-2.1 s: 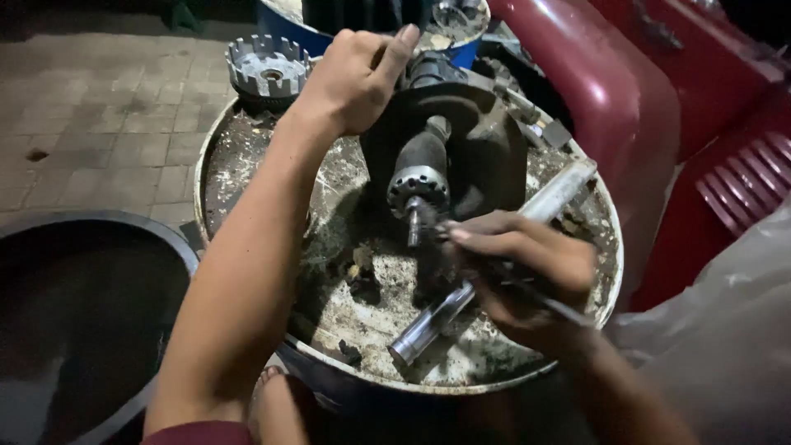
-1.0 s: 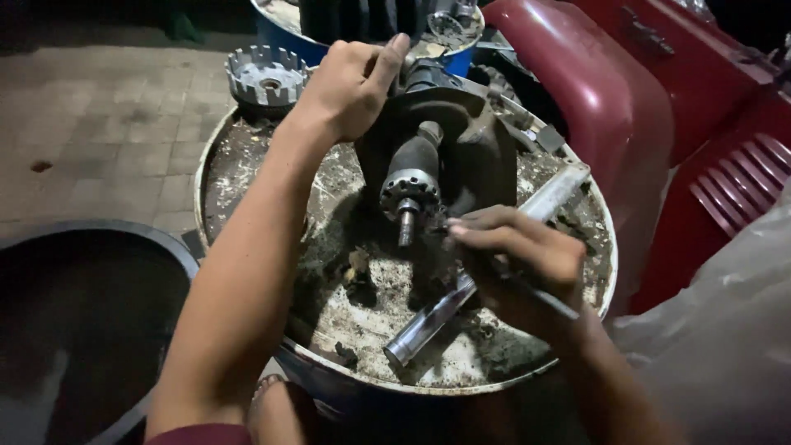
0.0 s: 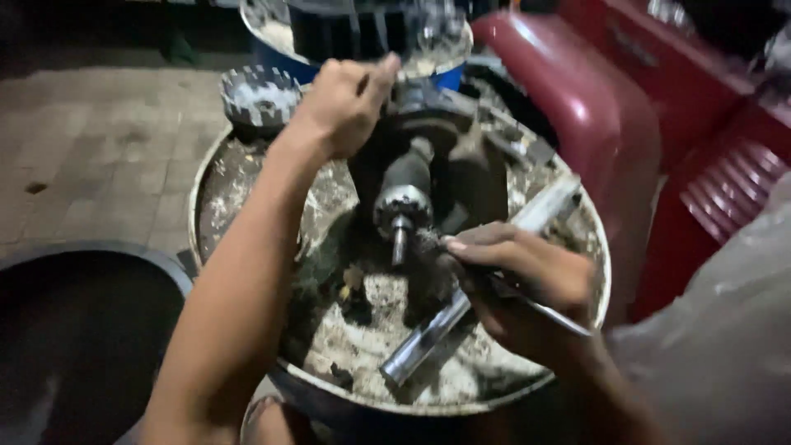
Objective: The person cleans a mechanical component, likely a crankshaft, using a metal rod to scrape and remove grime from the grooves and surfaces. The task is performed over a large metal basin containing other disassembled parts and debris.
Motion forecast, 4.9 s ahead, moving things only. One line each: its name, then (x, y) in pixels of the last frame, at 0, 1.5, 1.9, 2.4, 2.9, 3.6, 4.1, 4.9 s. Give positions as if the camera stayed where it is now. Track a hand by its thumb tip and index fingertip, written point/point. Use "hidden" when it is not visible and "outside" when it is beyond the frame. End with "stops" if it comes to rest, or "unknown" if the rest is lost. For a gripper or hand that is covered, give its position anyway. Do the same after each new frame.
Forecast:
small wire brush with thin grey handle: (507, 286) (505, 264) (492, 275) (486, 305) (478, 304) (478, 306) (470, 314) (453, 330)
right hand: (451, 267)/(451, 257) (473, 253)/(466, 237) (447, 273)/(445, 253) (440, 286)/(440, 270) (445, 288)/(437, 267) (457, 320)/(436, 281) (433, 316)/(421, 293) (420, 304)/(417, 296)

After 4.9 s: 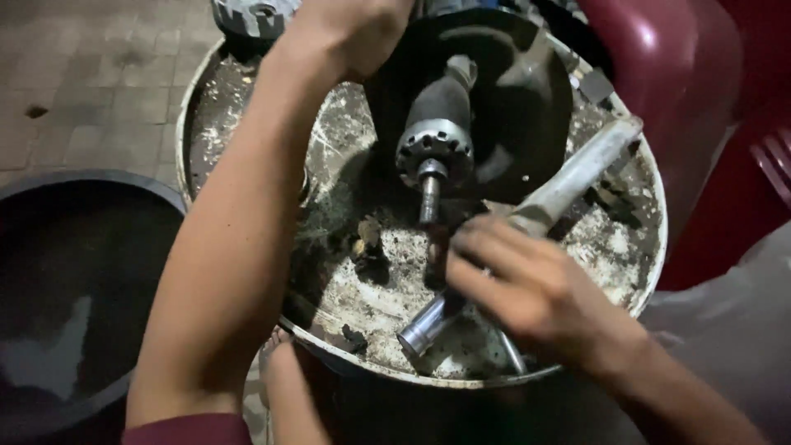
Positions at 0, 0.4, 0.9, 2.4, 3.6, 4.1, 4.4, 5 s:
small wire brush with thin grey handle: (488, 303) (464, 281) (460, 283) (613, 53) (558, 66) (563, 38) (589, 28) (624, 68)
left hand: (381, 21)/(383, 33) outside/(393, 15) outside/(409, 11) outside/(395, 17) outside/(393, 14) outside/(401, 19) outside/(399, 18) outside/(394, 18)
right hand: (450, 269)/(448, 260) (420, 259)/(419, 252) (428, 251)/(424, 239) (459, 91)/(483, 55) (440, 118)/(458, 109) (531, 45)/(469, 80) (466, 109)/(485, 93) (693, 56)/(514, 81)

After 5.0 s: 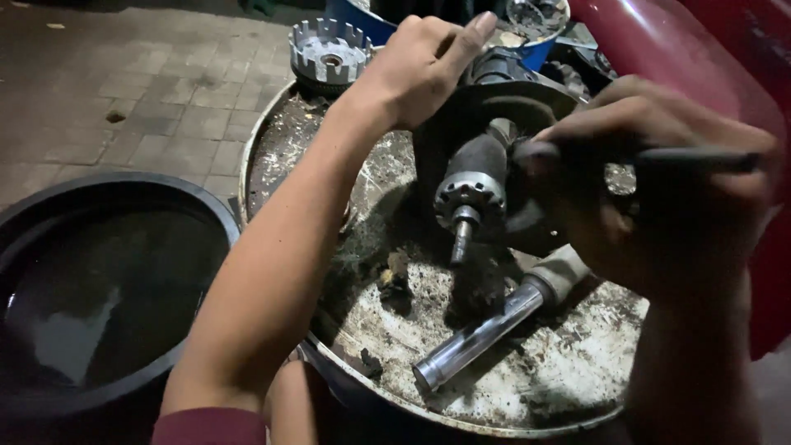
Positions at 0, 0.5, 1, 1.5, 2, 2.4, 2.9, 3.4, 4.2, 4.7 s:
small wire brush with thin grey handle: (643, 161) (652, 115) (635, 145) (579, 161) (620, 162) (597, 172) (633, 163) (557, 154) (499, 222) (487, 224)
left hand: (494, 26)/(446, 84) (495, 31)/(441, 82) (498, 33)/(445, 84) (497, 32)/(438, 82) (494, 35)/(439, 83) (486, 35)/(476, 61) (487, 41)/(481, 51) (484, 38)/(478, 53) (490, 33)/(446, 84) (487, 36)/(487, 59)
right hand: (697, 163)/(548, 156) (590, 109)/(569, 135) (520, 158)/(551, 154) (480, 201)/(505, 200) (508, 176)/(527, 169) (474, 179)/(506, 163) (493, 167)/(514, 174) (428, 185)/(448, 193) (419, 222)/(433, 225) (418, 224)/(433, 223)

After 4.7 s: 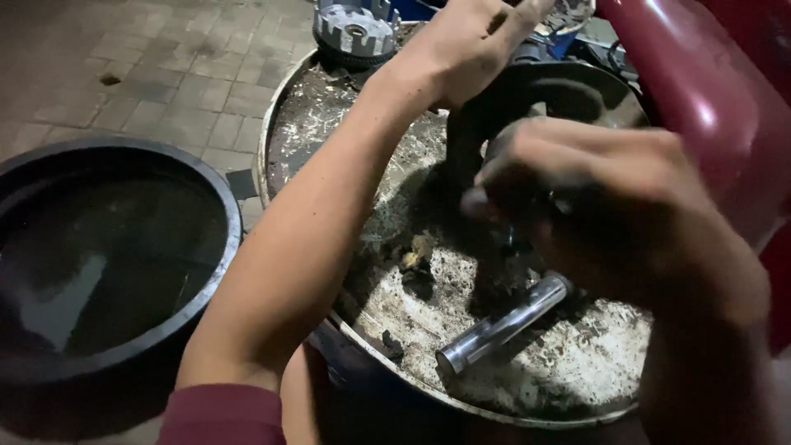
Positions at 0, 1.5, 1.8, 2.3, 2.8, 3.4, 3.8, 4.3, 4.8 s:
small wire brush with thin grey handle: (550, 198) (651, 146) (407, 164) (379, 169) (405, 165) (401, 65) outside outside outside
left hand: (540, 1)/(528, 31) (545, 138)/(563, 86) (453, 173)/(446, 150) (437, 181)/(439, 151) (451, 195)/(451, 165) (439, 70)/(432, 76) outside outside outside
right hand: (471, 194)/(488, 195) (549, 146)/(605, 107) (659, 73)/(680, 27) (647, 67)/(652, 28) (635, 67)/(634, 28) (616, 80)/(615, 44) (611, 84)/(612, 45) (380, 335)/(340, 305) (333, 412)/(277, 348)

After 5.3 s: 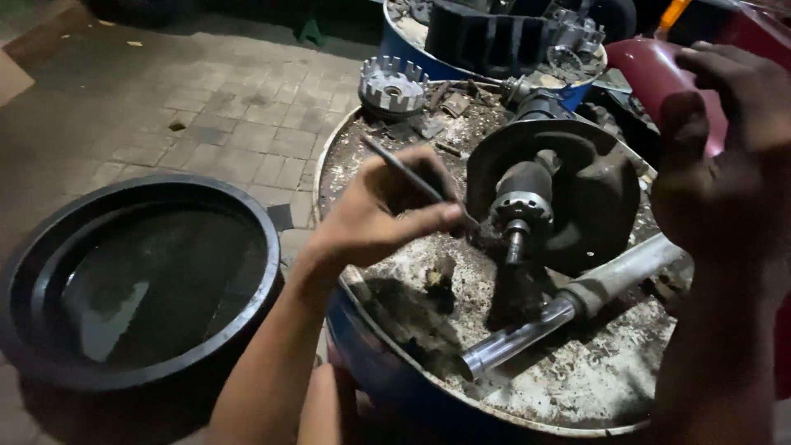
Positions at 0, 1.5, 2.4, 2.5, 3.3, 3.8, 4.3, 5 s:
small wire brush with thin grey handle: (426, 188) (404, 200) (435, 224) (413, 211) (426, 250) (429, 273) (432, 267) (421, 257)
left hand: (456, 207)/(452, 198) (462, 202)/(446, 192) (481, 228)/(474, 220) (459, 211)/(451, 214) (479, 238)/(464, 230) (468, 258)/(468, 242) (459, 253)/(456, 242) (467, 240)/(466, 241)
right hand: (691, 97)/(687, 58) (784, 92)/(668, 58) (647, 129)/(696, 89) (645, 114)/(625, 88) (645, 119)/(610, 99) (675, 101)/(598, 85) (675, 88)/(593, 74) (654, 97)/(589, 87)

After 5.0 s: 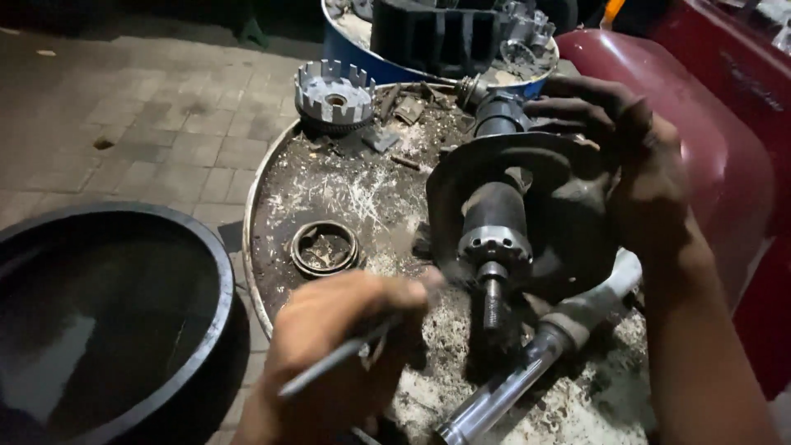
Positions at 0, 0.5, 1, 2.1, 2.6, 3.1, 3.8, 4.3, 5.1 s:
small wire brush with thin grey handle: (371, 334) (365, 315) (364, 286) (360, 315) (413, 356) (417, 298) (563, 325) (406, 261) (434, 338)
left hand: (430, 305)/(428, 304) (411, 283)/(415, 284) (400, 283)/(400, 284) (426, 298)/(412, 304) (447, 334)/(451, 327) (480, 295)/(471, 291) (525, 265)/(536, 249) (455, 272)/(442, 263) (485, 330)/(481, 310)
right hand: (647, 106)/(559, 90) (647, 98)/(563, 83) (643, 101)/(554, 84) (621, 103)/(560, 85) (637, 100)/(558, 90) (628, 101)/(554, 90) (639, 110)/(561, 88) (639, 109)/(563, 87) (633, 111)/(561, 88)

